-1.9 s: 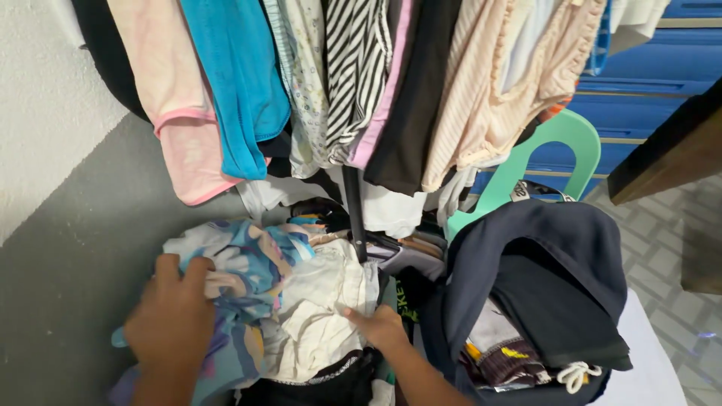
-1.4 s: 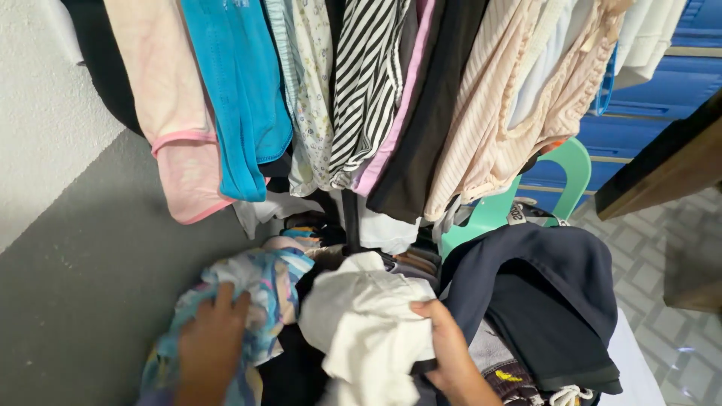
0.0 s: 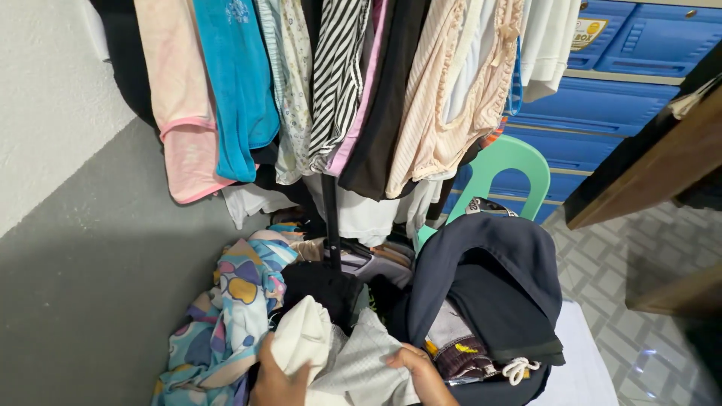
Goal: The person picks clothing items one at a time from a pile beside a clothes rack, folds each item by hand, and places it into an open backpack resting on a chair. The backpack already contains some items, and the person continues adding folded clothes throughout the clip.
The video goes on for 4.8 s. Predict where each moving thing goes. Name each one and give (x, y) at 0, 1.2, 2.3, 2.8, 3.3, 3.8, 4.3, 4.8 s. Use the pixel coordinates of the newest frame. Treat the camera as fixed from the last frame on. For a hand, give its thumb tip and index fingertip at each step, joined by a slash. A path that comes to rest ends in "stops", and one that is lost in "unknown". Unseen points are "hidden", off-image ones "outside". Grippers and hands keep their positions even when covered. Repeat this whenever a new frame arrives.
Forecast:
white shorts: (302, 344) (405, 354) (519, 394) (567, 377) outside outside (545, 345) (504, 339)
gray checked shorts with black trim: (367, 363) (265, 317) stops
left hand: (307, 362)/(269, 333) (369, 303)/(362, 249) (356, 322)/(379, 317) (401, 338)/(376, 300) (508, 276)/(510, 252) (716, 377)/outside (450, 273)/(480, 268) (420, 305)/(419, 290)
right hand: (398, 350)/(389, 354) (484, 342)/(458, 324) (716, 383)/(682, 361) outside outside (694, 366)/outside (708, 252)/(603, 249) (613, 325)/(591, 303)

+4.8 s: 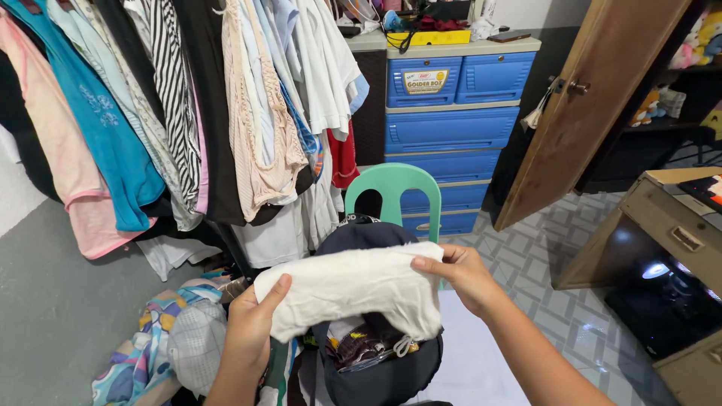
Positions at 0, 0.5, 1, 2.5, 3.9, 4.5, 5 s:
white shorts: (352, 291) (345, 242) (381, 285) (387, 328) (366, 345) (369, 322) (356, 317)
navy backpack: (378, 327) (378, 327) (378, 327) (366, 270) (369, 276) (367, 286) (370, 295)
left hand: (284, 278)/(291, 272) (290, 261)/(272, 210) (314, 290)/(341, 291) (351, 311)/(338, 308) (331, 321)/(340, 312) (321, 332)/(334, 311) (377, 362)/(380, 308)
right hand: (416, 263)/(411, 254) (429, 236)/(433, 161) (365, 267)/(372, 216) (395, 318)/(401, 297) (340, 349)/(327, 319) (333, 343)/(323, 315) (427, 317)/(454, 305)

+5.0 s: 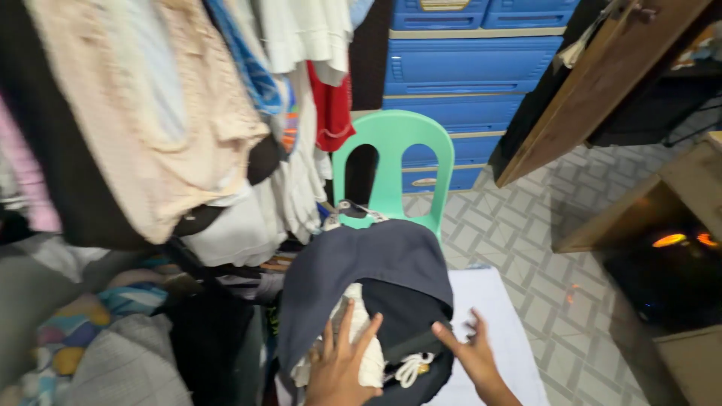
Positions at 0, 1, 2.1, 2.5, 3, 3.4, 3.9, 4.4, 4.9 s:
white shorts: (347, 333) (338, 370) (357, 357) (366, 359) (361, 375) (363, 357) (334, 405) stops
gray checked shorts with black trim: (122, 367) (122, 367) (122, 367) (122, 367) (122, 367) (122, 367) (127, 394) outside outside
navy backpack: (367, 304) (367, 340) (379, 354) (393, 348) (378, 353) (370, 344) (379, 367) stops
left hand: (375, 397)/(380, 323) outside/(384, 364) (334, 398)/(322, 390) outside outside outside outside/(145, 402) outside/(240, 405) outside
right hand: (436, 329)/(469, 310) (459, 404)/outside outside outside/(331, 374) outside/(324, 382) (339, 399)/(323, 386) outside/(350, 382) (352, 392)/(339, 390) outside

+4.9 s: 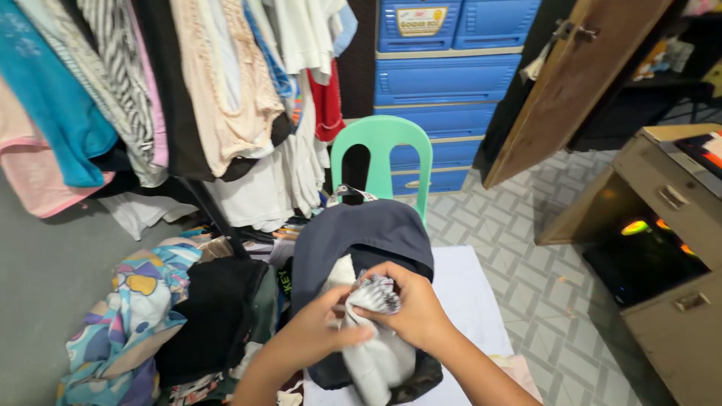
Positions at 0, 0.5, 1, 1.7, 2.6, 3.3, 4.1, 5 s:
gray checked shorts with black trim: (375, 338) (411, 320) (409, 315) (431, 305) (389, 302) (360, 236) (351, 288) (361, 284)
navy backpack: (363, 276) (363, 276) (363, 276) (363, 276) (363, 276) (363, 276) (356, 277) (377, 270)
left hand: (372, 334)/(369, 298) (389, 267)/(389, 265) (366, 268)/(354, 246) (387, 249)/(370, 209) (332, 254)/(360, 251) (339, 248)/(328, 205) (300, 301)/(323, 258) (327, 253)/(323, 236)
right hand: (361, 311)/(365, 285) (432, 315)/(433, 280) (469, 276)/(477, 260) (431, 238)/(431, 207) (398, 265)/(387, 255) (402, 240)/(400, 179) (373, 301)/(382, 263) (328, 311)/(331, 285)

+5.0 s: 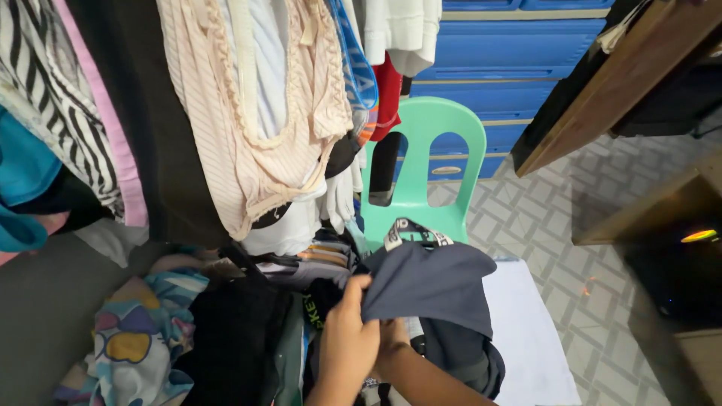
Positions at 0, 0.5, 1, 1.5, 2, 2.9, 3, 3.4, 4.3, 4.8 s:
gray checked shorts with black trim: (406, 333) (405, 344) (389, 366) stops
black shorts: (239, 338) (239, 338) (239, 338) (228, 349) (192, 405) outside outside outside hidden outside
navy backpack: (429, 316) (421, 317) (434, 338) stops
left hand: (375, 311)/(367, 282) (367, 338)/(343, 295) (262, 399)/(237, 366) (223, 388)/(218, 382) (113, 329)/(151, 312) (229, 385)/(245, 338) outside/(171, 350) outside/(320, 314) (333, 376)/(292, 374) outside
right hand: (360, 359)/(361, 320) (354, 378)/(353, 344) outside/(384, 405) outside outside (512, 399)/(486, 360) (544, 356)/(503, 344) (551, 357)/(512, 314) outside outside/(684, 378)

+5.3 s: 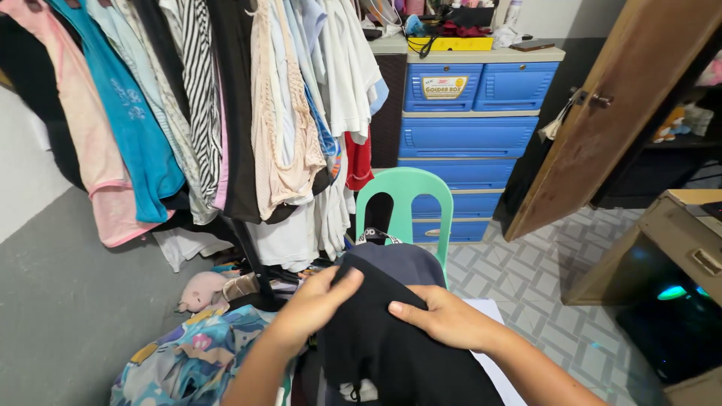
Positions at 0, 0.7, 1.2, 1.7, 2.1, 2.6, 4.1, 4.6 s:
black shorts: (395, 344) (399, 356) (422, 375) (393, 326) (402, 339) (418, 353) (413, 339) (423, 326)
navy backpack: (400, 299) (400, 299) (400, 299) (400, 299) (381, 293) (400, 284) (383, 313) (404, 300)
left hand: (361, 270)/(366, 268) (383, 275)/(367, 265) (382, 357)/(394, 357) (378, 318)/(374, 299) (391, 337)/(377, 320) (392, 300)/(385, 289) (430, 379)/(436, 322) (420, 368)/(434, 342)
right hand: (393, 308)/(383, 311) (454, 396)/(446, 354) (445, 387)/(436, 388) (427, 340)/(432, 332) (442, 326)/(437, 293) (458, 302)/(456, 298) (456, 396)/(455, 400) (474, 342)/(468, 350)

